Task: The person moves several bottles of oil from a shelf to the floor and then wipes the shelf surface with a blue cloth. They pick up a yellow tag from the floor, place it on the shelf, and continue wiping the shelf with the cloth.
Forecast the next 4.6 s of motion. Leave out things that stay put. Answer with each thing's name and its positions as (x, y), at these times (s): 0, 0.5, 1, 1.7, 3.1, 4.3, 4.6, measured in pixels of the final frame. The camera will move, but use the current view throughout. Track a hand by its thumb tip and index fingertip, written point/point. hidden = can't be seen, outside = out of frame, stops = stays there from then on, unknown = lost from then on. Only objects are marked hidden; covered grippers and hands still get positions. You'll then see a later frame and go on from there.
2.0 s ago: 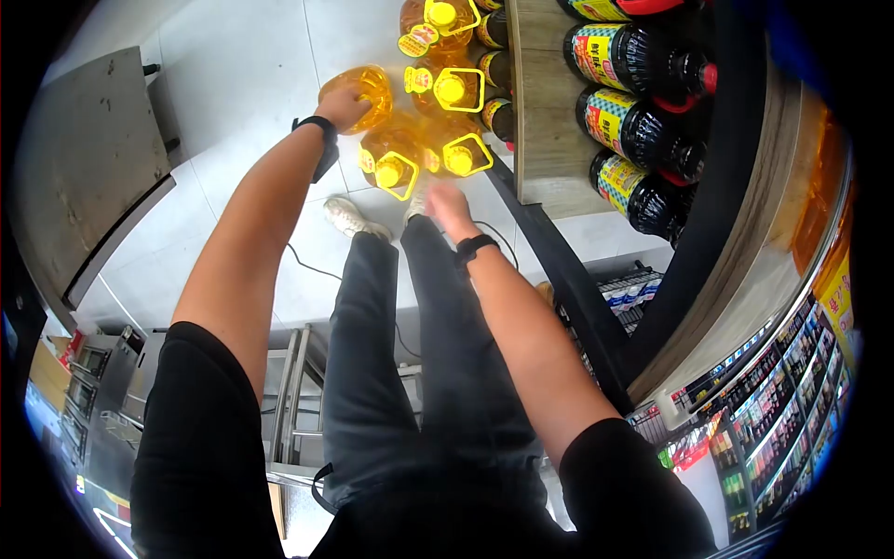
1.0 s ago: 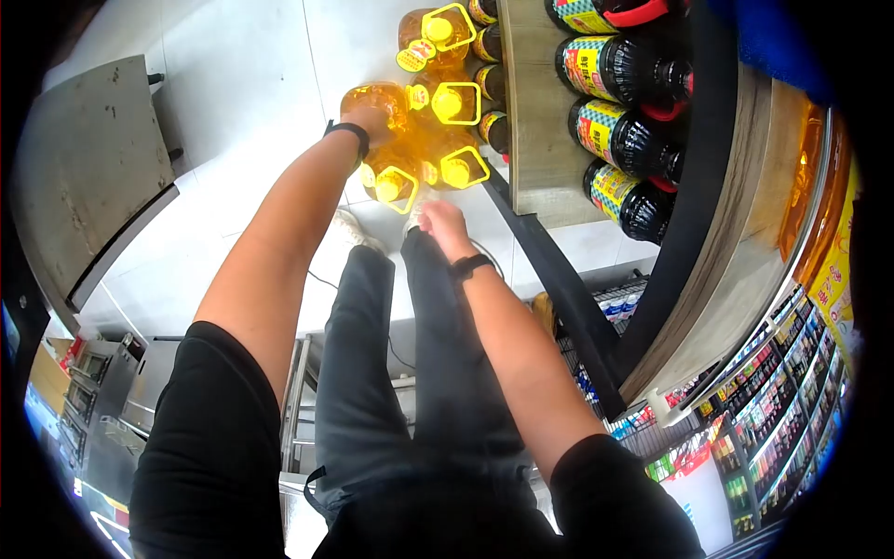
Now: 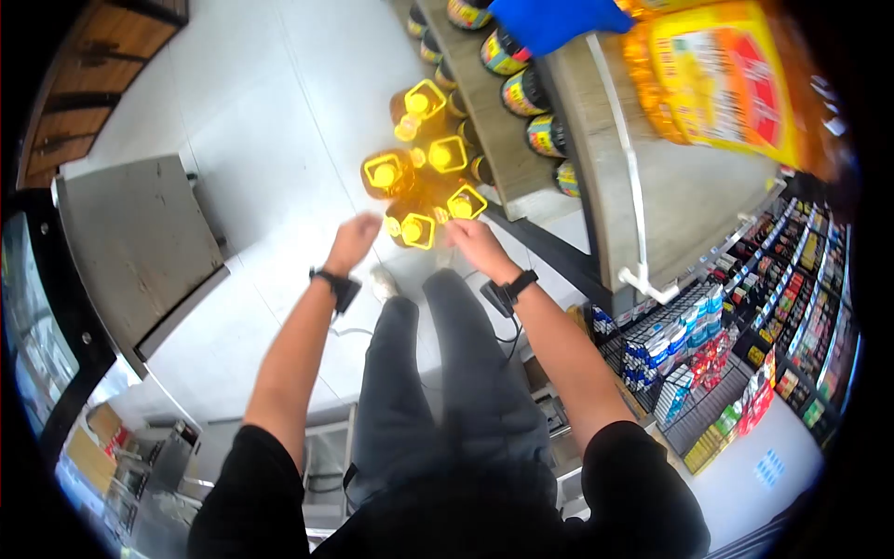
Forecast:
blue cloth: (552, 20) (552, 20) (552, 20) (552, 20) (751, 68) (814, 307) (826, 287)
left hand: (375, 226)/(377, 221) (311, 402)/(315, 395) (438, 437)/(441, 426) (694, 347)/(699, 336) (757, 43)/(711, 25) (831, 332)/(825, 305) (842, 292)/(838, 255)
right hand: (447, 225)/(450, 242) (628, 454)/(623, 440) unknown

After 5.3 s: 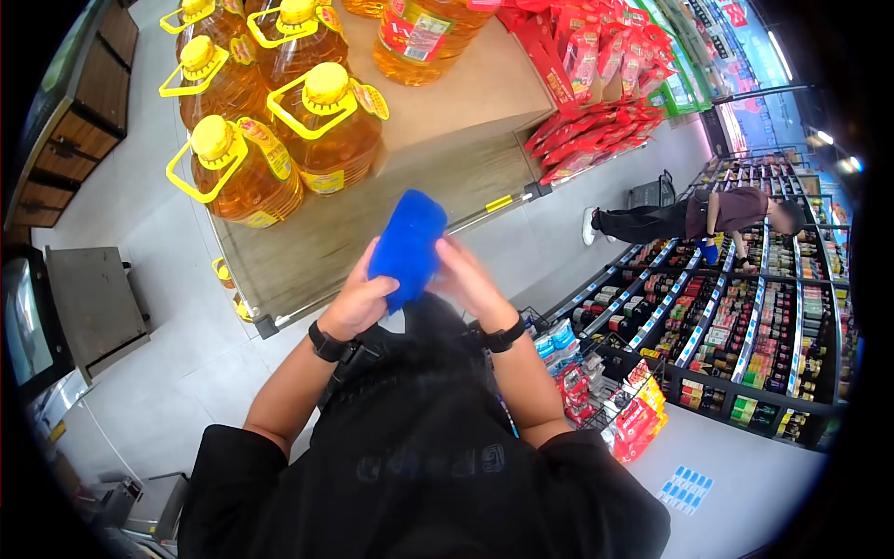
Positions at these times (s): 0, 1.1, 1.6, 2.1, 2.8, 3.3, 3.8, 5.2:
blue cloth: (408, 247) (548, 123) (501, 135) (320, 179) (447, 175) (157, 307) (341, 234) (281, 242)
left hand: (398, 280)/(405, 235) (431, 247)/(434, 243) (388, 279)/(393, 273) (287, 335)/(293, 329) (347, 321)/(351, 312) (235, 384)/(241, 375) (244, 344)/(251, 339) (260, 347)/(266, 342)
right hand: (435, 245)/(428, 232) (518, 150)/(524, 143) (476, 156)/(484, 155) (317, 225)/(329, 207) (447, 176)/(454, 174) (246, 263)/(247, 258) (378, 220)/(372, 217) (313, 249)/(323, 243)

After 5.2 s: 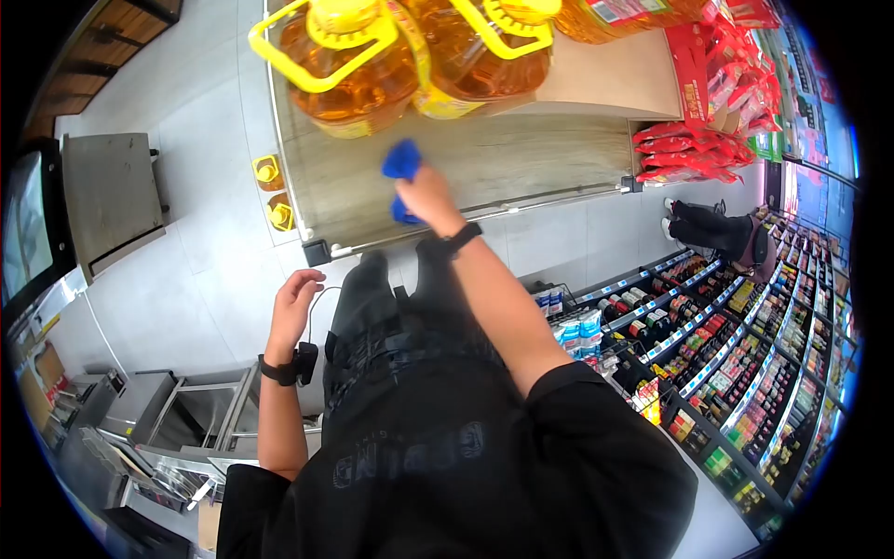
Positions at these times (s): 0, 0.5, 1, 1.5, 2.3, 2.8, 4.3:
blue cloth: (404, 175) (449, 168) (591, 162) (455, 168) (459, 175) (353, 197) (313, 217)
left hand: (313, 284)/(320, 278) (300, 301)/(308, 294) (380, 299)/(385, 290) (351, 333)/(357, 325) (300, 347)/(305, 338) (272, 352)/(278, 342) (270, 353)/(275, 344)
right hand: (400, 179)/(410, 173) (460, 157)/(448, 151) (593, 168)/(601, 162) (454, 180)/(466, 170) (454, 175)/(468, 163) (368, 186)/(357, 176) (329, 221)/(306, 235)

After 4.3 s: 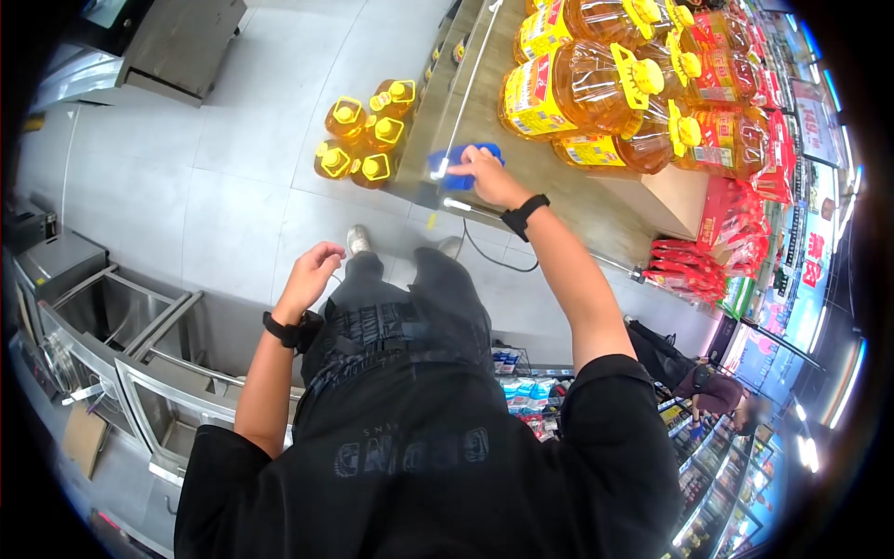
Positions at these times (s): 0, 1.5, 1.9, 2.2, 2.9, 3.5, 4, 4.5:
blue cloth: (462, 164) (499, 193) (527, 218) (521, 206) (455, 304) (413, 302) (415, 284) (393, 308)
left hand: (336, 259)/(343, 254) (421, 217)/(430, 196) (431, 217)/(433, 210) (429, 225)/(427, 228) (378, 383)/(376, 378) (374, 375)/(378, 371) (417, 284)/(406, 280) (388, 310)/(388, 307)
right hand: (471, 176)/(446, 173) (514, 211)/(502, 185) (548, 222)/(532, 200) (545, 207)/(519, 188) (468, 302)/(449, 299) (424, 300)/(405, 296) (414, 274)/(411, 278) (427, 224)/(432, 228)

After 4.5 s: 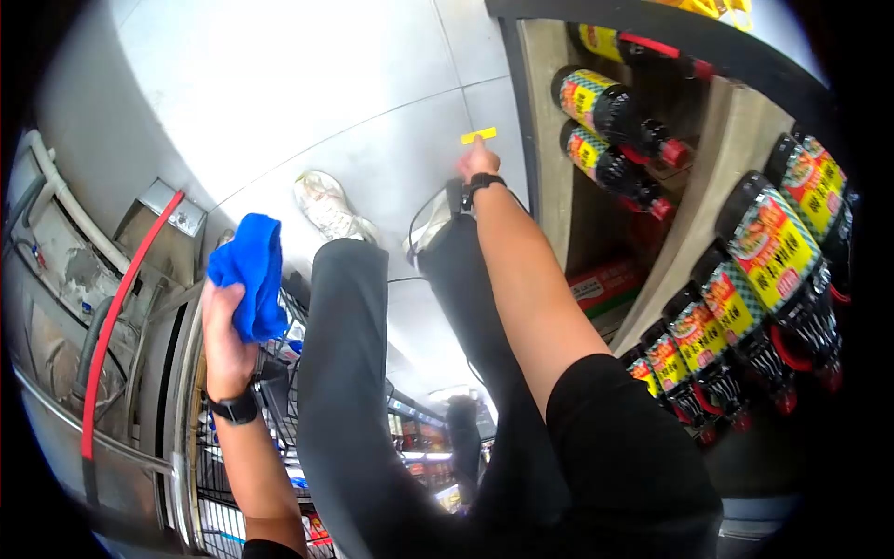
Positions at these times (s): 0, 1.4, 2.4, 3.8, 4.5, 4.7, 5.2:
blue cloth: (251, 275) outside hidden outside (655, 514) (637, 523) (649, 515)
small yellow tag: (478, 136) hidden (727, 546) (721, 498) stops
left hand: (231, 281)/(239, 255) outside unknown

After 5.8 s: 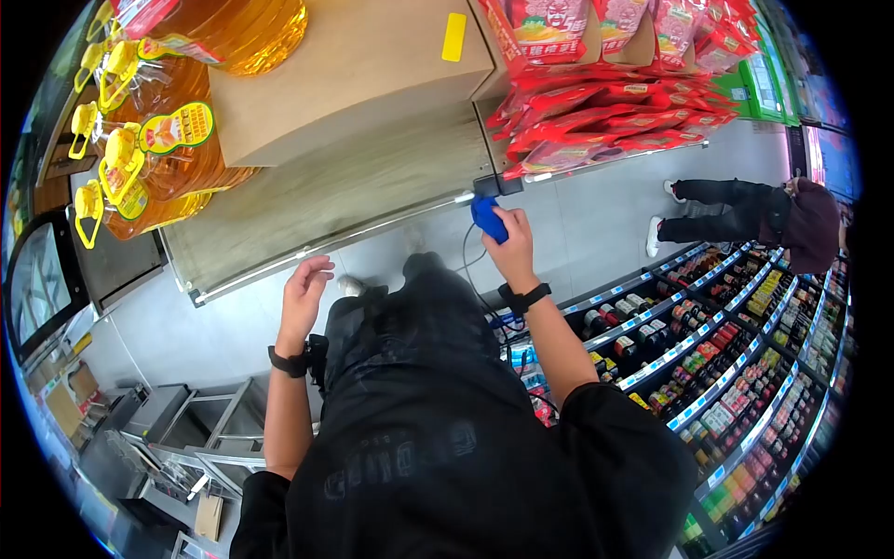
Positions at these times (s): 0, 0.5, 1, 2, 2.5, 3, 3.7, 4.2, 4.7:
blue cloth: (489, 218) (469, 169) (318, 198) (209, 250) (253, 230) (204, 257) (178, 289) (162, 310) (141, 320)
left hand: (322, 277)/(328, 260) (280, 302)/(286, 287) (229, 337)/(233, 324) (197, 330)/(199, 318) (166, 328)/(169, 319) (165, 342)/(168, 332) (169, 334)/(172, 324) (155, 318)/(163, 302) (133, 326)/(136, 305)
right hand: (489, 233)/(495, 209) (478, 184)/(485, 162) (316, 213)/(333, 197) (216, 255)/(216, 245) (252, 236)/(257, 220) (194, 253)/(204, 232) (169, 280)/(172, 270) (149, 295)/(159, 291) (143, 319)/(141, 300)

